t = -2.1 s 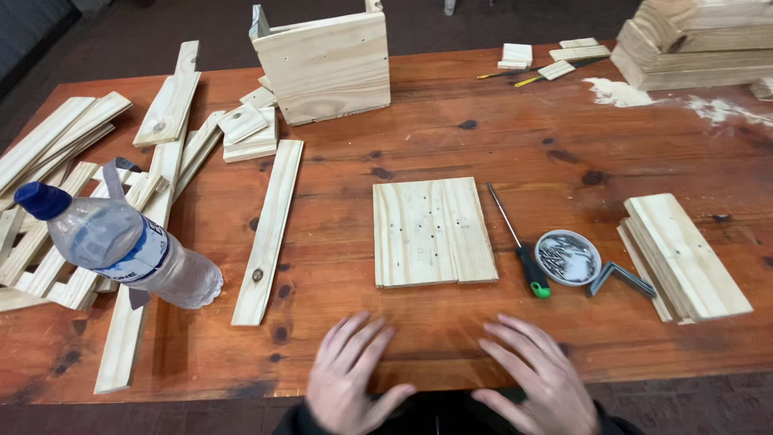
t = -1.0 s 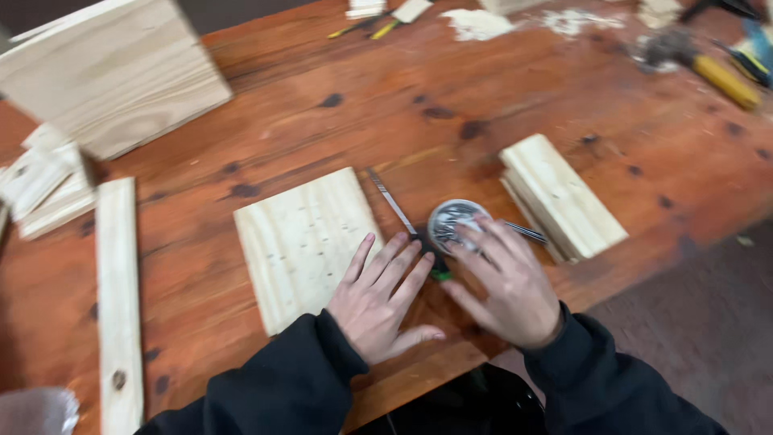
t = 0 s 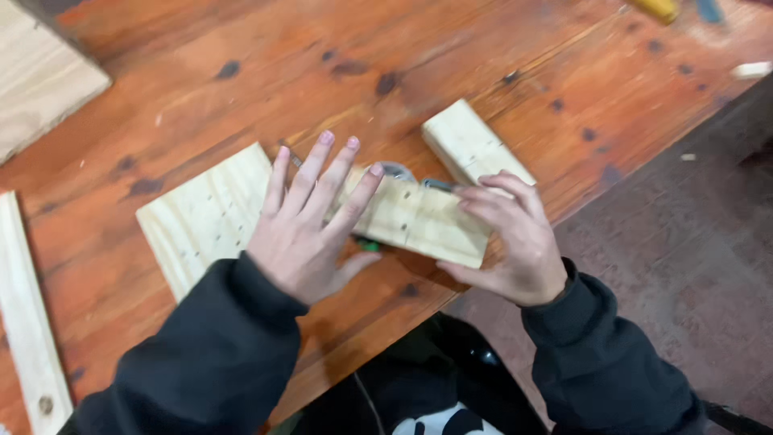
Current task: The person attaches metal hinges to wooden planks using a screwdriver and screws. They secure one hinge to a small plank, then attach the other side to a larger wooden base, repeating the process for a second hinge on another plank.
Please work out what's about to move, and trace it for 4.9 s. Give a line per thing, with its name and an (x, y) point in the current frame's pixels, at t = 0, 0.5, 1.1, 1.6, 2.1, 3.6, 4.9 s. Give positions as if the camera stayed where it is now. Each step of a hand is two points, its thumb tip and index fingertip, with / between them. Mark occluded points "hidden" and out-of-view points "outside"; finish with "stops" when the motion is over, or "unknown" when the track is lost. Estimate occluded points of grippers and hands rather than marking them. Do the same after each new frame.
small wooden plank: (405, 219) (303, 321) (303, 312) (313, 307) (307, 314) (331, 324) (337, 328)
metal L-shaped bracket: hidden hidden hidden (432, 182) (439, 183) (354, 314) (343, 321)
left hand: (374, 257)/(383, 168) (273, 369)/(264, 315) (281, 360)/(268, 313) (311, 319)/(306, 287) (284, 319)/(288, 302) (343, 428)/(315, 351) (319, 349)/(319, 333)
right hand: (432, 261)/(459, 204) (342, 339)/(326, 295) (395, 234)/(394, 217) (448, 190)/(447, 189) (455, 180)/(450, 187) (352, 320)/(363, 314) (352, 323)/(346, 311)

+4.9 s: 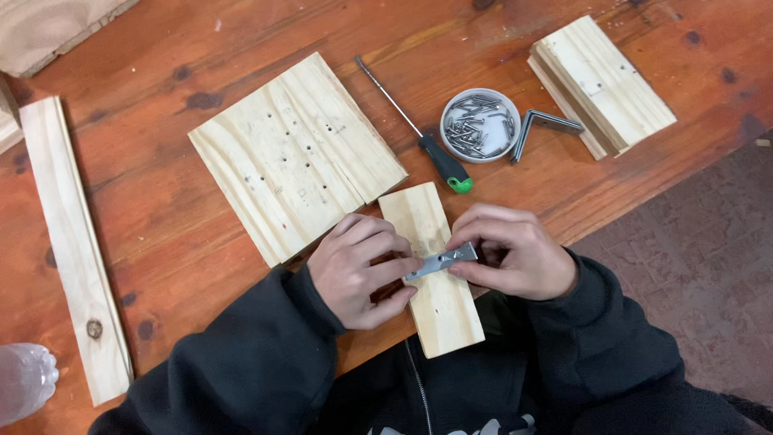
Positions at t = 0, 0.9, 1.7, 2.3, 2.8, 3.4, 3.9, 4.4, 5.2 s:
left hand: (417, 287)/(415, 270) (415, 292)/(413, 274) (411, 288)/(408, 278) (413, 271)/(406, 269) (422, 323)/(427, 273) (420, 313)/(423, 268) stops
right hand: (450, 264)/(445, 250) (464, 138)/(463, 132) (480, 121)/(477, 109) (480, 115)/(481, 108) (512, 209)/(531, 140) (444, 261)/(449, 189) (443, 260)/(441, 213) (445, 269)/(416, 222) (433, 254)/(419, 245)

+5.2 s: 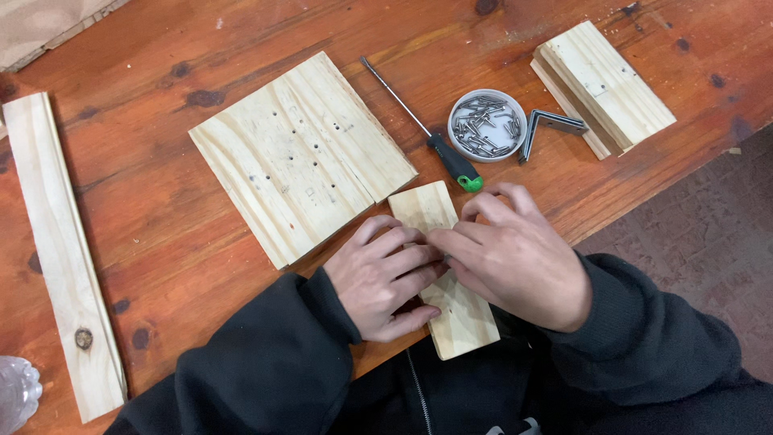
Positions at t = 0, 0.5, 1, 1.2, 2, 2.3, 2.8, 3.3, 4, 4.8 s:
green and black screwdriver: (431, 137) (431, 137) (473, 115) (557, 113) (560, 206) (528, 211) (523, 205) (519, 215) (530, 228) (518, 244)
left hand: (442, 309)/(443, 268) (446, 301)/(446, 268) (449, 303)/(452, 260) (452, 306)/(452, 262) (455, 315)/(456, 261) (453, 316)/(453, 261) (451, 316)/(453, 261) (453, 314)/(451, 262) (448, 352)/(452, 260) (448, 345)/(449, 257)
right hand: (450, 251)/(436, 241) (461, 190)/(470, 166) (517, 136)/(523, 105) (666, 93)/(696, 30) (648, 164)/(628, 83) (516, 221)/(587, 130) (498, 207)/(589, 115) (530, 215)/(586, 127) (502, 242)/(640, 174) (496, 276)/(575, 215)

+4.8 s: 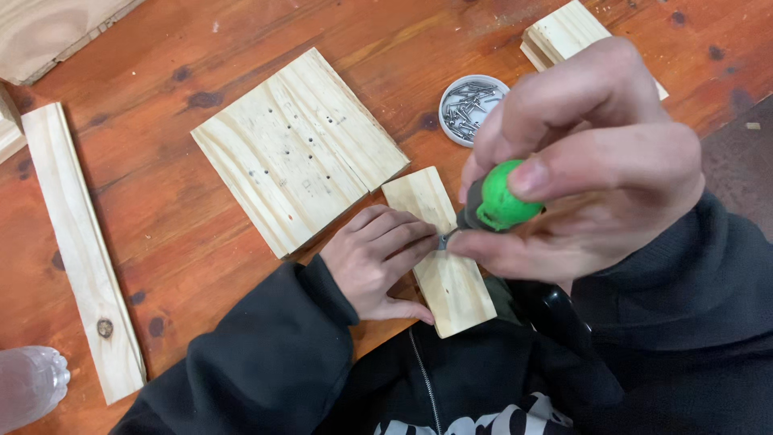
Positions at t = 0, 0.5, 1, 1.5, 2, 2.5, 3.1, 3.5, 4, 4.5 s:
green and black screwdriver: hidden hidden hidden (418, 204) (382, 193) (351, 208) (470, 145) (465, 165) (451, 157) (451, 157)
left hand: (437, 323)/(437, 239) (430, 314)/(439, 241) (435, 317)/(437, 238) (435, 316)/(439, 243) (432, 316)/(436, 244) (433, 313)/(434, 243) (442, 298)/(424, 225) (440, 289)/(418, 237) stops
right hand: (456, 245)/(514, 180) (504, 235)/(514, 162) (493, 230)/(505, 170) (513, 210)/(449, 211) (517, 221)/(432, 153) (446, 245)/(503, 170) (488, 190)/(544, 178) (480, 185)/(502, 173) (477, 106)/(475, 101) (415, 243)/(438, 249)

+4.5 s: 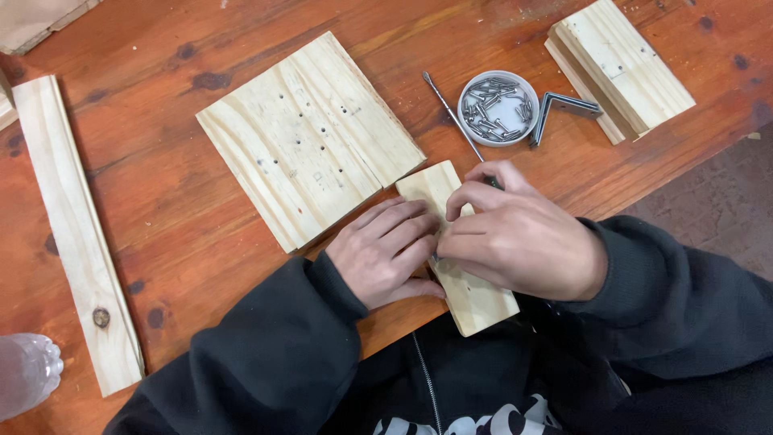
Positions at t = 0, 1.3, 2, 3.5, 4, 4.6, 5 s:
green and black screwdriver: (476, 153) (497, 154) (573, 211) (471, 221) (494, 224) (499, 229) (489, 227)
left hand: (453, 297)/(434, 234) (447, 269)/(433, 261) (445, 274)/(441, 255) (444, 275)/(443, 255) (445, 273)/(440, 256) (445, 273)/(439, 257) (447, 264)/(435, 251)
right hand: (437, 247)/(460, 254) (526, 189)/(526, 158) (651, 204)/(667, 135) (504, 233)/(537, 169) (477, 242)/(597, 171) (544, 243)/(610, 178) (522, 240)/(590, 170)

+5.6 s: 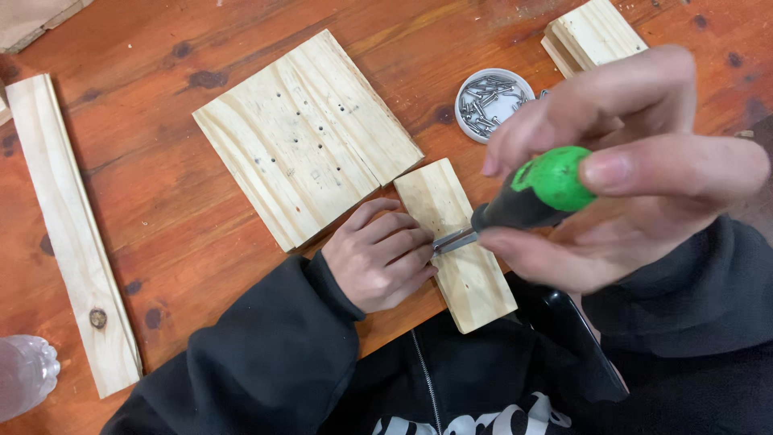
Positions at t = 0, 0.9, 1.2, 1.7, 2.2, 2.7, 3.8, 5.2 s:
small wooden plank: (455, 245) (456, 247) (455, 246) (456, 246) (455, 246) (456, 246) (447, 247) (470, 261)
green and black screwdriver: (487, 217) (481, 214) (486, 206) (489, 215) (486, 217) (497, 223) (478, 180) (478, 189)
small metal screw: (435, 248) (435, 249) (437, 249) (436, 249) (436, 248) (436, 248) hidden (455, 279)
left hand: (442, 261)/(430, 248) (440, 261)/(432, 249) (441, 261)/(430, 248) (439, 262)/(431, 249) (440, 263)/(431, 249) (439, 263)/(433, 249) (448, 280)/(438, 249) (448, 281)/(437, 213)
right hand: (477, 237)/(602, 173) (475, 227)/(564, 159) (505, 202)/(577, 123) (517, 220)/(581, 143) (546, 204)/(569, 148) (496, 245)/(570, 153) (496, 214)/(514, 201) (509, 303)/(518, 268)

